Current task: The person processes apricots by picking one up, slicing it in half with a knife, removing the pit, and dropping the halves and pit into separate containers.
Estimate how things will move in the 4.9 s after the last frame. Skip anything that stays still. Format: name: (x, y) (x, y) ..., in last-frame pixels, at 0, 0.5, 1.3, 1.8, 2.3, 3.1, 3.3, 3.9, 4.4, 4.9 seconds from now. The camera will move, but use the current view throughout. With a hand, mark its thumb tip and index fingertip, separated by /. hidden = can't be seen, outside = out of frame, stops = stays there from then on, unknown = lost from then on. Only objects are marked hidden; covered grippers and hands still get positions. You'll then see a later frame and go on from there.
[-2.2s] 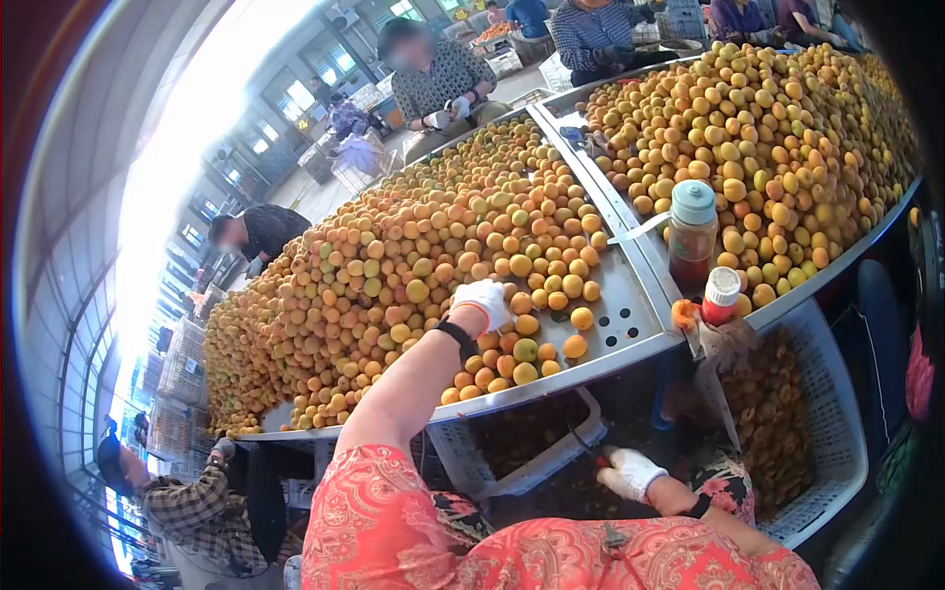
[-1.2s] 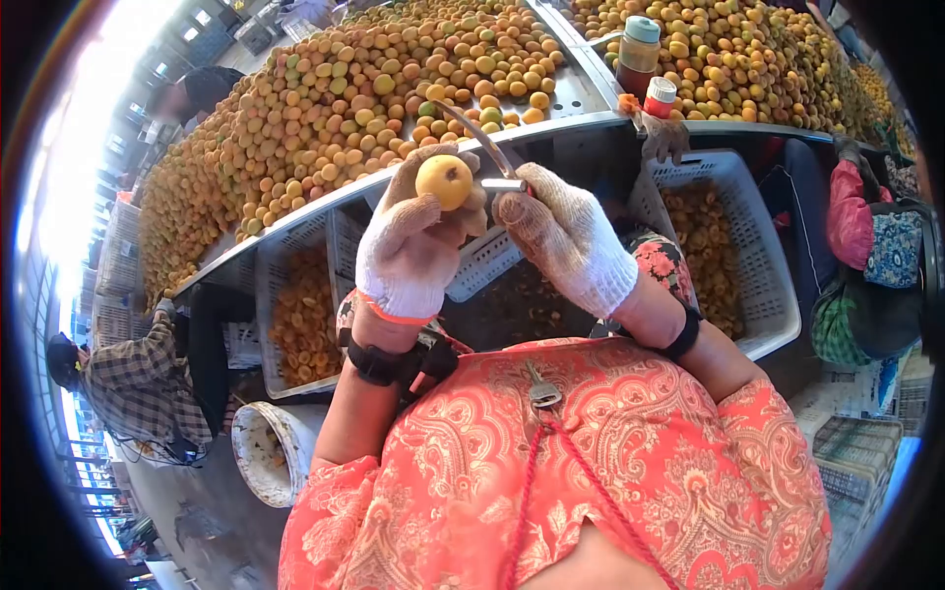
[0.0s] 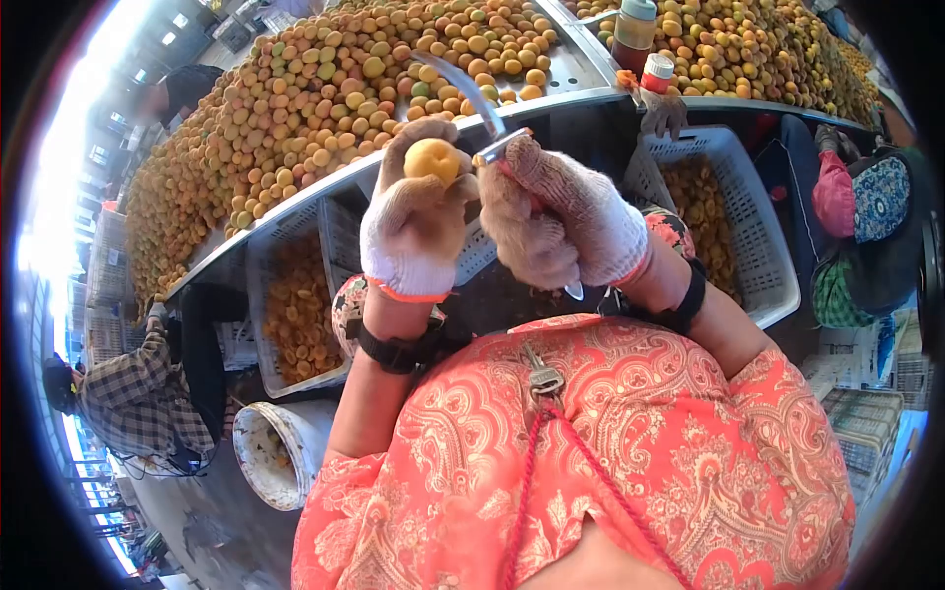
red-handled curved knife: (502, 145) (496, 184) (484, 175) (479, 178) (476, 180) (483, 177) (475, 169) (380, 229) (426, 227) (441, 224)
large yellow apricot: (431, 164) (430, 148) (428, 134) (421, 135) (438, 129) (438, 127) (442, 124) (340, 209) (337, 216) (350, 197)
left hand: (433, 182)/(437, 124) (440, 161)/(443, 115) (440, 135)/(439, 107) (430, 133)/(421, 107) (388, 126)/(456, 114) (389, 122)/(455, 132) (428, 155)/(422, 168) (294, 216)/(336, 194) (317, 236)/(336, 194) (334, 217)/(336, 172)
right hand: (518, 144)/(519, 209) (490, 208)/(491, 211) (480, 197)/(484, 184) (470, 200)/(476, 192) (474, 202)/(483, 186) (486, 195)/(496, 185) (483, 200)/(474, 191) (383, 255)/(365, 221) (420, 261)/(428, 240) (431, 260)/(449, 253)

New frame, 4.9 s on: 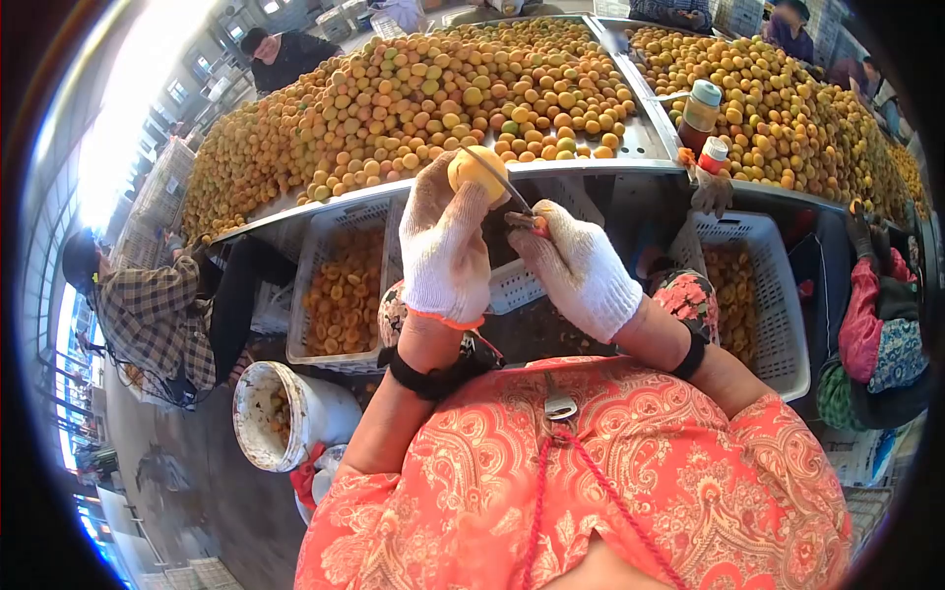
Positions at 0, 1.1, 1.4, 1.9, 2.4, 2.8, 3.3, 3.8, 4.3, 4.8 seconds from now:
red-handled curved knife: (532, 217) (525, 221) (602, 193) (569, 148) (513, 172) (569, 132) (562, 162) (546, 151) (535, 152) (537, 148)
large yellow apricot: (477, 174) (497, 178) (461, 177) (552, 197) (515, 195) (535, 206) (539, 201) (531, 191) (514, 182) (477, 171)
left hand: (467, 180)/(467, 157) (472, 171)/(505, 174) (463, 170)/(469, 157) (553, 221)/(524, 163) (499, 185)/(517, 176) (508, 188)/(525, 200) (552, 204)/(548, 210) (522, 178)/(537, 196) (506, 163)/(524, 165) (480, 169)/(489, 162)
right hand: (519, 239)/(530, 241) (534, 239)/(528, 214) (571, 202)/(567, 205) (556, 150)/(535, 154) (507, 185)/(516, 182) (560, 147)/(546, 158) (547, 166)/(547, 174) (532, 160)/(531, 172) (526, 162)/(528, 166) (530, 140)/(526, 151)

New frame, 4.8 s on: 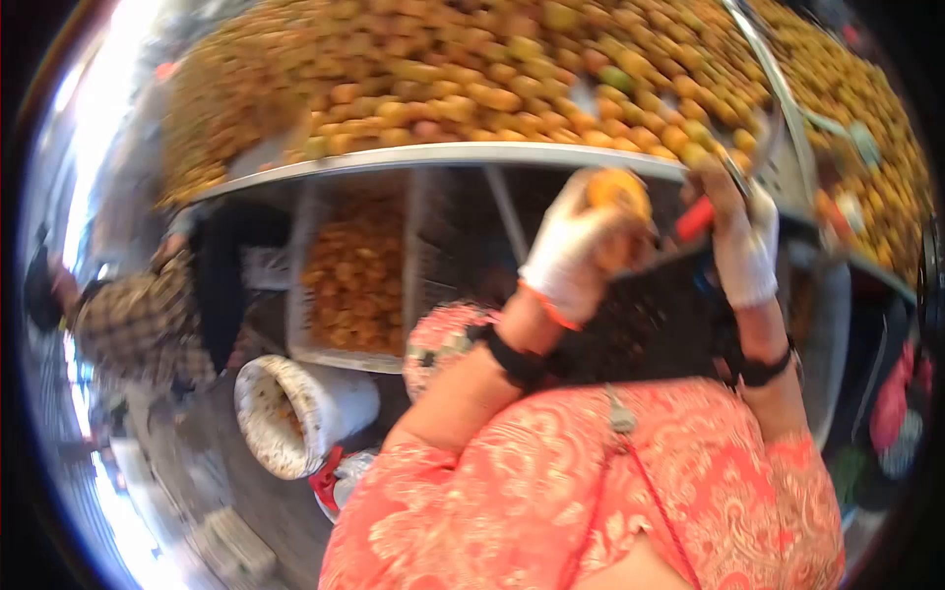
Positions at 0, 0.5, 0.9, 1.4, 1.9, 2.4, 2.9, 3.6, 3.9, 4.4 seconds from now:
red-handled curved knife: (723, 192) (772, 206) (715, 202) (709, 213) (717, 202) (713, 195) (720, 197) (814, 294) (828, 285) (778, 254)
large yellow apricot: (617, 201) (627, 205) (627, 212) (624, 212) (624, 219) (625, 208) (623, 207) (429, 186) hidden hidden
left hand: (631, 209)/(636, 183) (639, 216)/(639, 168) (639, 226)/(639, 168) (621, 216)/(615, 170) (623, 202)/(628, 186) (636, 213)/(635, 195) (634, 211)/(634, 197) (436, 207)/(435, 178) (277, 226)/(258, 215) (664, 133)/(664, 116)
right hand: (719, 176)/(698, 180) (745, 175)/(723, 176) (746, 159)/(727, 203) (715, 166)/(701, 199) (698, 180)/(697, 187) (675, 189)/(674, 185) (687, 185)/(682, 185) (781, 280)/(761, 285) (806, 268)/(790, 270) (770, 250)/(757, 255)

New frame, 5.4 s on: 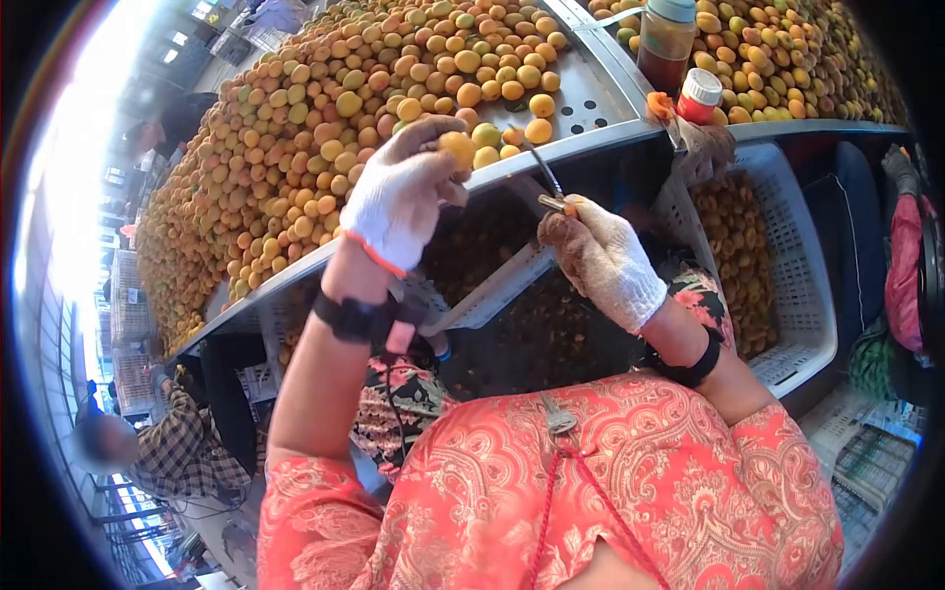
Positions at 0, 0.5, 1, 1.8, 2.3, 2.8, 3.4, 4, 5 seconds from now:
red-handled curved knife: (564, 205) (487, 309) (467, 342) (466, 310) (485, 301) (485, 266) (474, 311) hidden (435, 235)
small orange apricot: (455, 152) (409, 274) (390, 307) (422, 284) (446, 269) (445, 258) (399, 281) (496, 268) hidden
left hand: (450, 153)/(463, 129) (409, 306)/(409, 235) (398, 330)/(382, 267) (427, 302)/(426, 256) (419, 265)/(462, 276) (421, 248)/(461, 262) (383, 276)/(421, 271) (480, 286)/(468, 246) (427, 243)/(485, 247)
right hand: (559, 224)/(549, 234) (477, 342)/(494, 330) (452, 372)/(479, 358) (451, 342)/(470, 327) (472, 321)/(469, 311) (482, 292)/(479, 255) (472, 320)/(471, 312) (491, 223)/(486, 211) (431, 250)/(447, 243)

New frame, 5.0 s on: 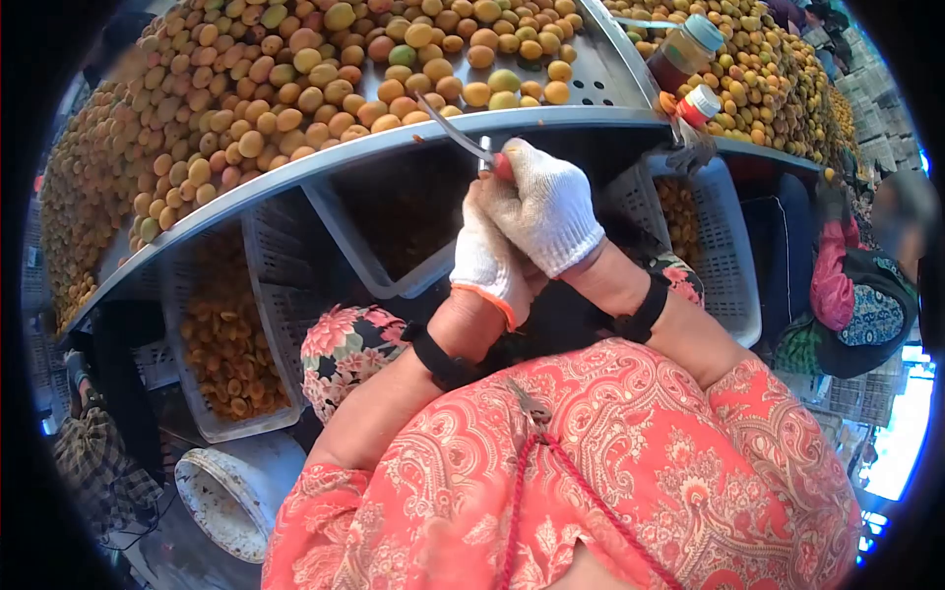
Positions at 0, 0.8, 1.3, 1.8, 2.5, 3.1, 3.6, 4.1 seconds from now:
red-handled curved knife: (493, 159) (534, 152) (511, 182) (615, 138) (634, 173) (602, 222) (611, 214) (538, 292)
small orange apricot: hidden (503, 167) (494, 204) (511, 195) (497, 216) (505, 266) (481, 161) (410, 266)
left hand: (476, 167)/(532, 187) (491, 163)/(515, 156) (474, 169)/(494, 196) (496, 176)/(527, 183) (483, 175)/(507, 176) (468, 222)/(500, 231) (450, 177)/(464, 172) (407, 262)/(395, 248)
right hand: (484, 175)/(506, 171) (523, 167)/(524, 168) (504, 206)/(511, 197) (563, 150)/(559, 148) (569, 161)/(553, 172) (582, 159)/(577, 211) (554, 199)/(530, 155) (492, 265)/(477, 246)

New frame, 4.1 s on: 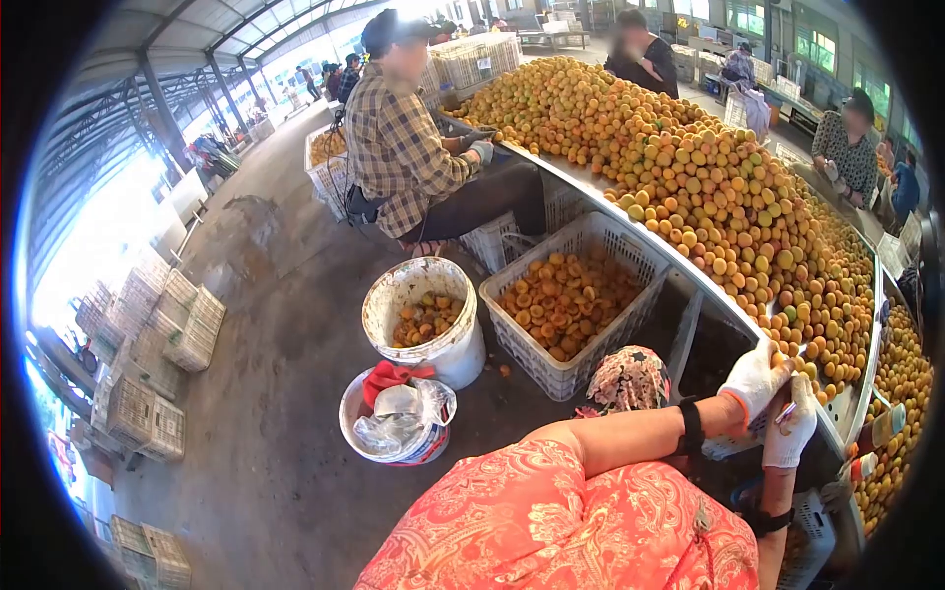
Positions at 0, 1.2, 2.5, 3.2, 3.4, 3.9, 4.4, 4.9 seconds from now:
red-handled curved knife: (789, 410) (782, 446) (821, 431) (791, 400) (784, 395) (784, 408) (837, 406) (832, 395)
yellow-orange apricot: hidden (800, 344) (831, 396) (801, 355) (788, 352) (801, 379) (818, 407) (817, 403)
left hand: (787, 356)/(777, 356) (799, 348)/(805, 340) (827, 415)/(838, 400) (805, 353)/(809, 345) (796, 350)/(801, 349) (799, 355)/(801, 383) (818, 408)/(822, 403) (813, 397)/(821, 390)
right hand: (789, 387)/(792, 378) (772, 448)/(774, 449) (815, 440)/(804, 443) (784, 406)/(774, 403) (781, 409)/(775, 396) (777, 417)/(781, 412) (836, 406)/(828, 401) (824, 396)/(816, 402)

